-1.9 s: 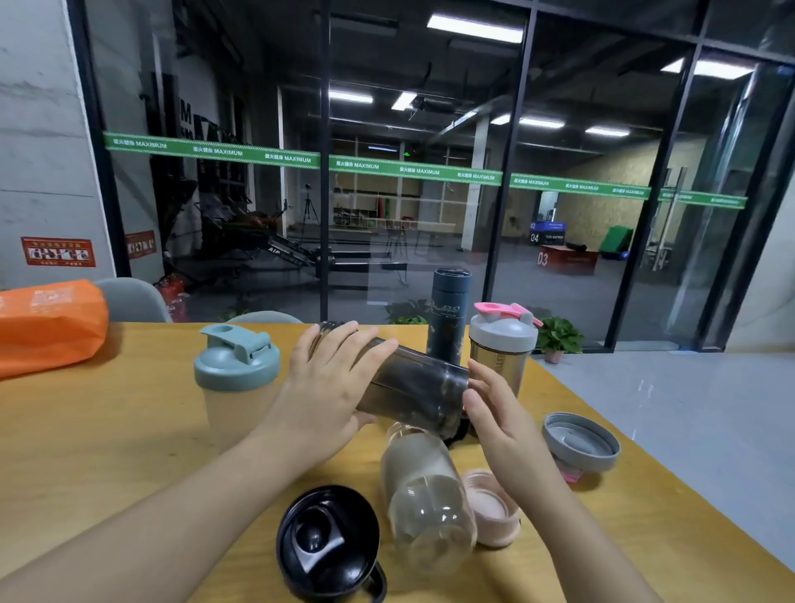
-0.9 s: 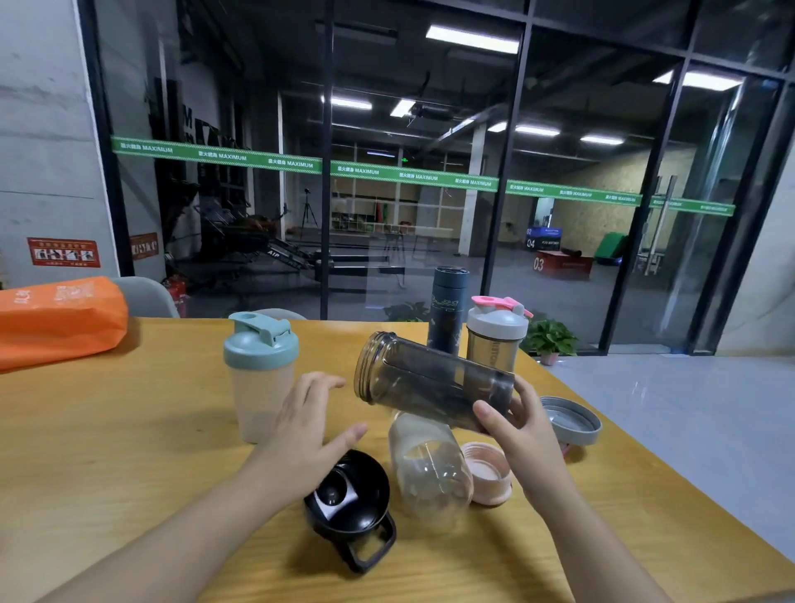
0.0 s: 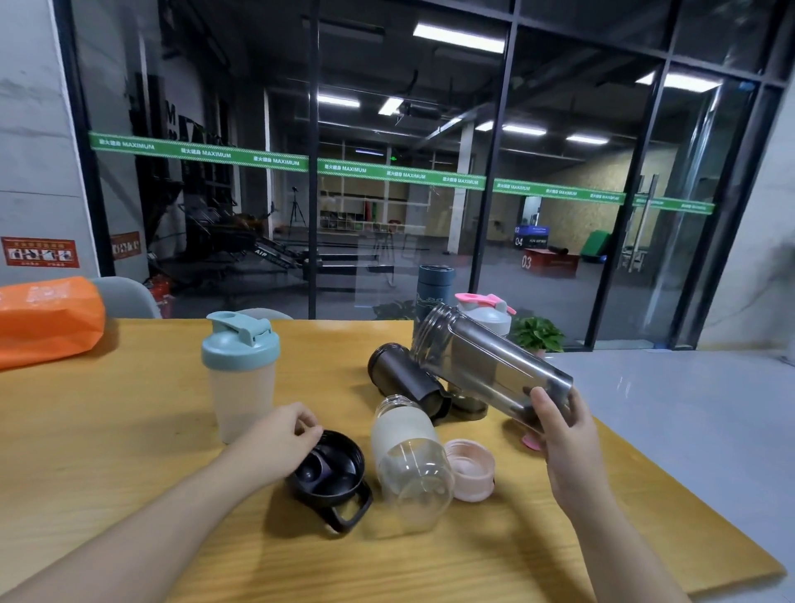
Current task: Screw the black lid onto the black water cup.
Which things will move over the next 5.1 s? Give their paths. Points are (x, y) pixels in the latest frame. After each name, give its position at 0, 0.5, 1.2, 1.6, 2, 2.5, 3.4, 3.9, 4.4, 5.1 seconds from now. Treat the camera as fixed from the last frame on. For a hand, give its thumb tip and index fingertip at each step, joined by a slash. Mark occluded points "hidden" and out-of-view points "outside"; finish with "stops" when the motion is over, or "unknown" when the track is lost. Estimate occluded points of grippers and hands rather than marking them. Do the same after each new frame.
translucent gray shaker cup: (492, 366) (547, 354) (593, 369) (592, 381) (594, 380) (554, 345) (433, 341) (425, 368) (411, 381) (416, 375)
gray lid with pink cap: (537, 435) (537, 435) (537, 435) (558, 412) (563, 395) (517, 372) (344, 325) (329, 357) stops
left hand: (321, 421)/(319, 422) (490, 385)/(483, 366) (537, 407)/(523, 421) (530, 418)/(528, 419) (554, 426)/(534, 408) (509, 391)/(508, 377) (323, 312)/(344, 308) (361, 387)/(325, 329) (349, 404)/(321, 330) (350, 397)/(323, 326)
right hand: (528, 387)/(538, 371) (596, 373)/(584, 374) (652, 384)/(632, 382) (653, 403)/(623, 393) (655, 400)/(635, 396) (623, 362)/(587, 358) (484, 344)/(466, 327) (468, 376)/(458, 354) (440, 364)/(432, 363) (444, 376)/(447, 342)

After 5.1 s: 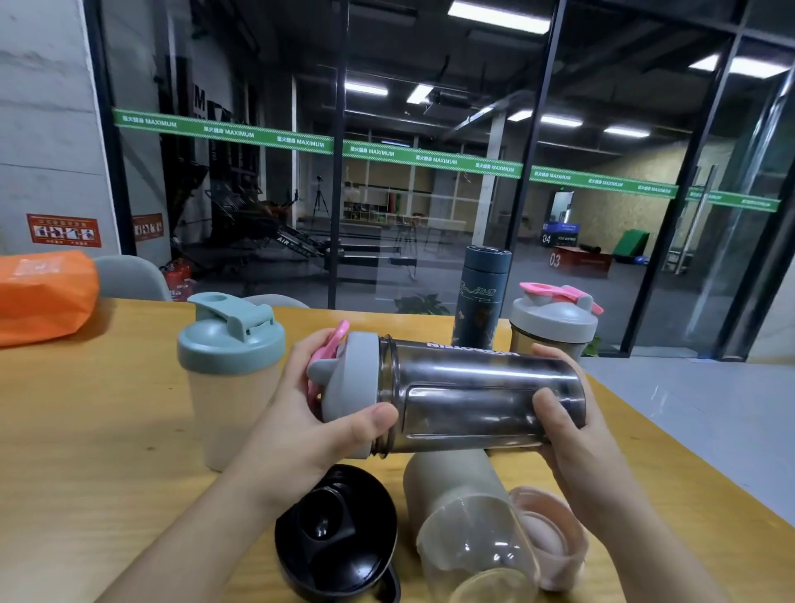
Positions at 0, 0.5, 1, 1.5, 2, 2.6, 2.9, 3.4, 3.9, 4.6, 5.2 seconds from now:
translucent gray shaker cup: (479, 398) (475, 396) (478, 399) (470, 399) (474, 407) (465, 394) (462, 396) (467, 407) (469, 396) (475, 403) (454, 393)
gray lid with pink cap: (349, 388) (338, 393) (347, 387) (337, 384) (345, 391) (329, 383) (325, 382) (339, 391) (334, 391) (345, 389) (318, 381)
left hand: (384, 435)/(344, 318) (370, 398)/(337, 319) (387, 455)/(348, 322) (378, 447)/(341, 317) (390, 490)/(351, 330) (377, 442)/(335, 319) (383, 459)/(338, 317) (390, 488)/(345, 327) (365, 435)/(344, 327) (370, 438)/(350, 324) (348, 388)/(335, 333)
right hand: (535, 406)/(522, 350) (515, 426)/(538, 345) (524, 412)/(521, 353) (547, 438)/(507, 369) (549, 386)/(500, 419) (525, 430)/(518, 348) (523, 444)/(515, 351) (529, 418)/(502, 409) (525, 422)/(514, 346) (552, 411)/(497, 398) (530, 433)/(510, 362)

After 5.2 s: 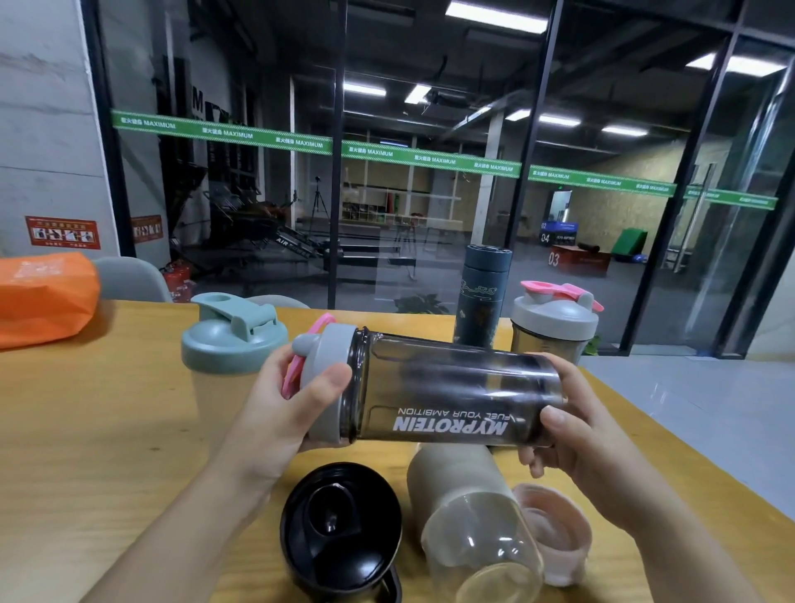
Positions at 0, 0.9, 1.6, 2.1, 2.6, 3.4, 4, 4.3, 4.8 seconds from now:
translucent gray shaker cup: (457, 390) (454, 397) (446, 400) (456, 395) (451, 393) (464, 395) (462, 402) (452, 398) (470, 403)
gray lid with pink cap: (323, 379) (332, 380) (319, 386) (336, 379) (321, 384) (340, 381) (335, 389) (325, 391) (346, 387)
left hand: (354, 386)/(339, 332) (365, 397)/(339, 327) (342, 373)/(342, 354) (372, 422)/(340, 314) (334, 369)/(342, 354) (382, 427)/(350, 322) (355, 384)/(353, 325) (336, 363)/(355, 344) (377, 433)/(356, 324)
right hand: (534, 429)/(513, 360) (515, 384)/(499, 366) (511, 449)/(504, 380) (532, 395)/(504, 413) (469, 451)/(517, 338) (517, 417)/(507, 367) (525, 413)/(517, 348) (507, 431)/(527, 341) (525, 396)/(506, 378)

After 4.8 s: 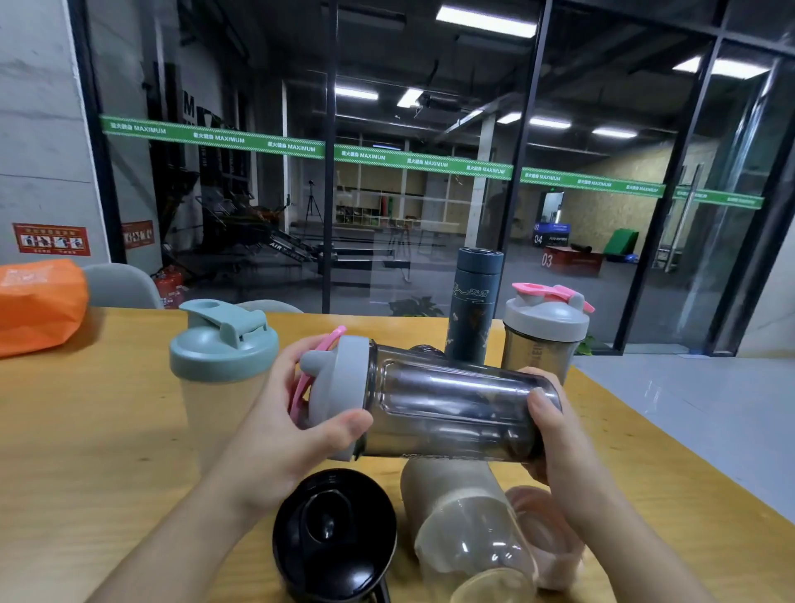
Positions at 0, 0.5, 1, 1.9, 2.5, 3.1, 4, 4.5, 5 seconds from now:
translucent gray shaker cup: (462, 407) (458, 403) (455, 396) (460, 399) (439, 397) (463, 405) (463, 406) (465, 397) (447, 368)
gray lid with pink cap: (337, 393) (332, 390) (322, 392) (335, 386) (312, 395) (334, 396) (335, 400) (333, 389) (325, 332)
left hand: (368, 439)/(346, 329) (365, 435)/(342, 326) (341, 401)/(332, 327) (374, 438)/(344, 327) (326, 364)/(347, 360) (368, 443)/(340, 334) (360, 401)/(350, 350) (383, 445)/(337, 328) (340, 374)/(303, 314)
right hand: (517, 399)/(498, 381) (559, 398)/(501, 363) (532, 406)/(534, 340) (543, 388)/(495, 358) (500, 433)/(514, 332) (529, 412)/(503, 368) (529, 404)/(514, 357) (516, 412)/(517, 349) (461, 451)/(499, 342)

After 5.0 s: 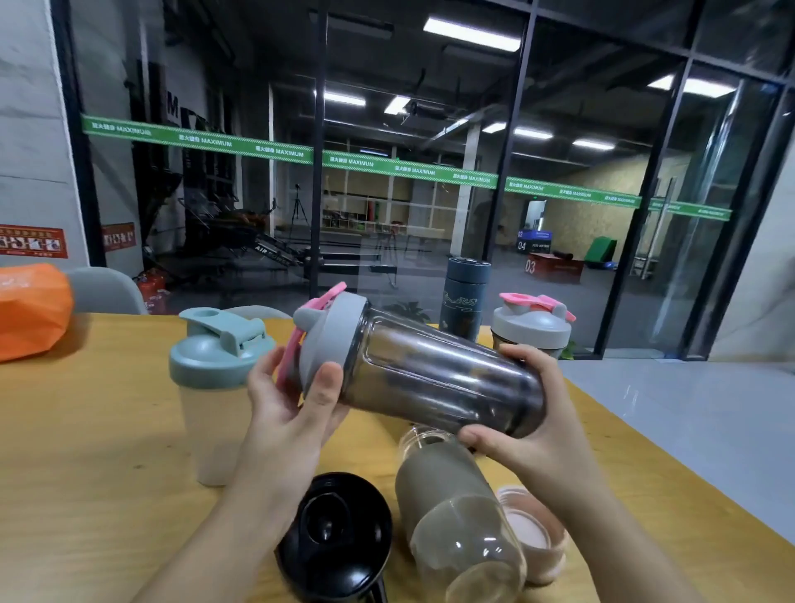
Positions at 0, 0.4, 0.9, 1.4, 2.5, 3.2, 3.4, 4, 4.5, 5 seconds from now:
translucent gray shaker cup: (445, 377) (406, 367) (376, 323) (337, 345) (332, 356) stops
gray lid with pink cap: (328, 342) (342, 330) (416, 247) (366, 280) (338, 296) stops
black lid with loop handle: (334, 537) (334, 537) (334, 537) (334, 537) (330, 491) (345, 422) (355, 422) (362, 421) (354, 414) (349, 400)
black shaker cup: hidden hidden (401, 409) (401, 409) (401, 409) (401, 409) (436, 408) (442, 414) (433, 386) (427, 381)
left hand: (344, 382)/(302, 324) (370, 402)/(266, 284) (365, 440)/(352, 379) (339, 456)/(333, 471) (324, 433)/(324, 451) (318, 418)/(343, 418) (331, 415)/(361, 418) (324, 401)/(344, 405) (327, 392)/(345, 395) (338, 389)/(342, 380)
right hand: (455, 454)/(489, 351) (427, 439)/(440, 320) (367, 363)/(417, 319) (331, 373)/(378, 341) (329, 369)/(368, 356) (456, 406)/(473, 378) (450, 413)/(480, 388) (453, 419)/(465, 425) (468, 400)/(490, 365) (514, 397)/(499, 351)

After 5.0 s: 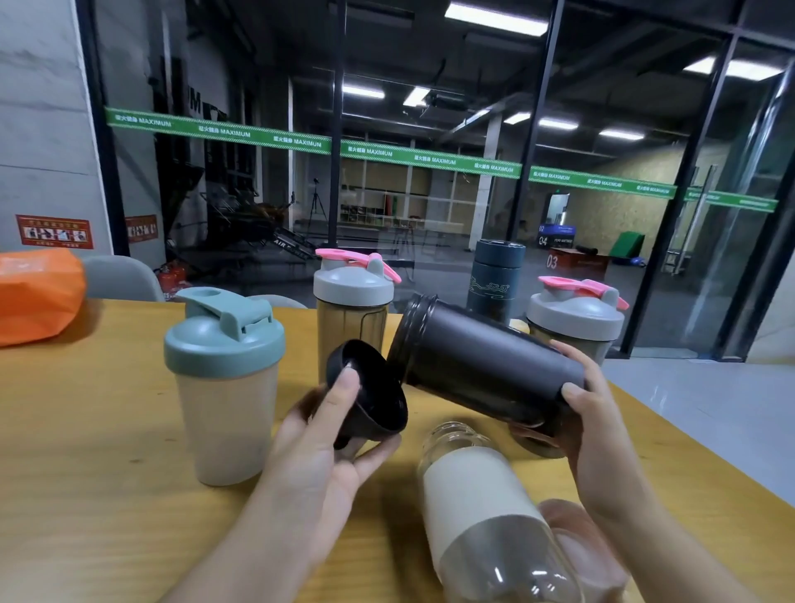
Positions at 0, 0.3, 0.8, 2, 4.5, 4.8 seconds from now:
black lid with loop handle: (366, 393) (349, 377) (349, 385) (340, 388) (346, 387) (334, 382)
black shaker cup: (486, 366) (484, 379) (472, 396) (464, 402) (489, 405) (467, 393)
left hand: (354, 380)/(359, 371) (391, 410)/(354, 350) (395, 415)/(360, 346) (384, 435)/(345, 325) (388, 444)/(361, 333) (377, 416)/(340, 322)
right hand: (562, 394)/(541, 341) (565, 401)/(540, 334) (534, 384)/(525, 329) (539, 410)/(489, 369) (536, 371)/(522, 420) (535, 363)/(505, 375)

